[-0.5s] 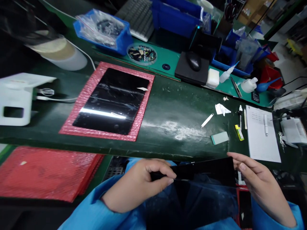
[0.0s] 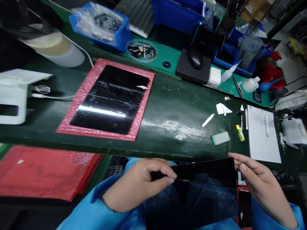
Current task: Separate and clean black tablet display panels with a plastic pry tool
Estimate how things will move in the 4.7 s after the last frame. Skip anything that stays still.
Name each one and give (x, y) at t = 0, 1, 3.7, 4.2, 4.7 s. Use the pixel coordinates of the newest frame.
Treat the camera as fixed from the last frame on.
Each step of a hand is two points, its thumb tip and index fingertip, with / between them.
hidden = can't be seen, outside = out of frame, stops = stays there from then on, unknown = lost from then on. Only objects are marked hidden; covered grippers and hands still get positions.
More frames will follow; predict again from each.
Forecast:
black tablet display panel with small square sticker: (194, 193) (195, 193) (197, 144) (192, 157) (185, 174)
white plastic pry tool: (208, 119) (208, 119) hidden (221, 130) (228, 136)
left hand: (172, 178)/(173, 181) (169, 182)/(172, 185) (179, 151)/(179, 146) unknown

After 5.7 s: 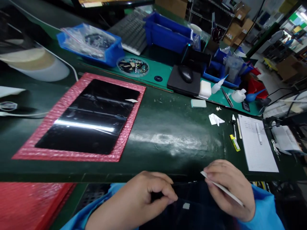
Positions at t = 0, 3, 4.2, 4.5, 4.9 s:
black tablet display panel with small square sticker: (189, 206) (198, 205) (192, 218) (191, 220) (190, 221)
white plastic pry tool: (222, 188) (236, 179) (225, 217) (222, 224) (220, 225)
left hand: (170, 196)/(176, 210) (167, 200)/(174, 215) (167, 206)/(178, 225) (166, 208)/(177, 227) (167, 210)/outside
right hand: (211, 178)/(204, 182) (223, 172)/(219, 172) (208, 205)/(204, 210) (208, 210)/(201, 216) (210, 212)/(200, 214)

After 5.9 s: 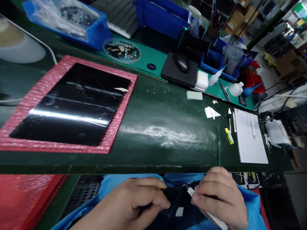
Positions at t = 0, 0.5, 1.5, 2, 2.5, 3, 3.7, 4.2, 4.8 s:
left hand: (158, 198)/(169, 215) (158, 200)/(168, 216) (161, 202)/(172, 217) (160, 200)/(173, 216) (160, 197)/(173, 212) (161, 200)/(172, 214) (163, 201)/(174, 215) (162, 200)/(175, 214) (163, 199)/(174, 212)
right hand: (200, 197)/(190, 201) (200, 195)/(190, 201) (196, 189)/(188, 192) (197, 186)/(188, 193) (196, 186)/(187, 190) (191, 187)/(183, 189) (194, 186)/(187, 191) (191, 188)/(180, 191) (191, 187)/(182, 191)

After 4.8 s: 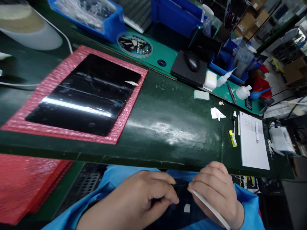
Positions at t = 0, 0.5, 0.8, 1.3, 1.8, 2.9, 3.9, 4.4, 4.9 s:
black tablet display panel with small square sticker: (186, 206) (185, 207) (186, 207) (186, 207) (185, 206) (185, 202) (193, 205) (191, 201) (184, 198)
white plastic pry tool: (211, 208) (207, 209) (208, 209) (213, 206) (206, 207) (235, 186) (246, 206) (238, 147) (221, 146)
left hand: (165, 194)/(177, 208) (166, 193)/(179, 206) (166, 194)/(179, 208) (166, 192)/(177, 207) (165, 192)/(177, 206) (166, 187)/(174, 200) (163, 191)/(174, 206) (163, 188)/(170, 203) (160, 184)/(167, 195)
right hand: (195, 185)/(186, 188) (193, 186)/(183, 187) (192, 184)/(183, 188) (199, 183)/(190, 186) (193, 185)/(182, 186) (211, 174)/(208, 177) (221, 189)/(214, 189) (223, 145)/(223, 155) (211, 143)/(211, 154)

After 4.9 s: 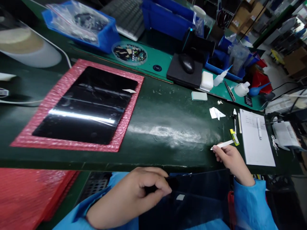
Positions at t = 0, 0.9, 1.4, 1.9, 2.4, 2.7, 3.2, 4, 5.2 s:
black tablet display panel with small square sticker: (187, 201) (189, 202) (195, 174) (196, 173) (194, 171) (193, 172) (193, 173) (187, 194) (168, 183)
white plastic pry tool: (222, 145) (221, 143) (223, 143) hidden hidden hidden (220, 141) (216, 137) (216, 137)
left hand: (163, 188)/(170, 198) (161, 189)/(171, 203) (148, 174)/(170, 190) (151, 168)/(170, 182) (156, 166)/(173, 177) (156, 167)/(173, 178) (156, 168)/(173, 179) (166, 181)/(173, 188) (165, 149)/(170, 128)
right hand: (212, 144)/(213, 154) (209, 143)/(212, 153) (213, 146)/(212, 150) (214, 148)/(212, 150) (217, 149)/(212, 150) (215, 148)/(211, 149) (213, 143)/(211, 145) (218, 165)/(212, 163) unknown

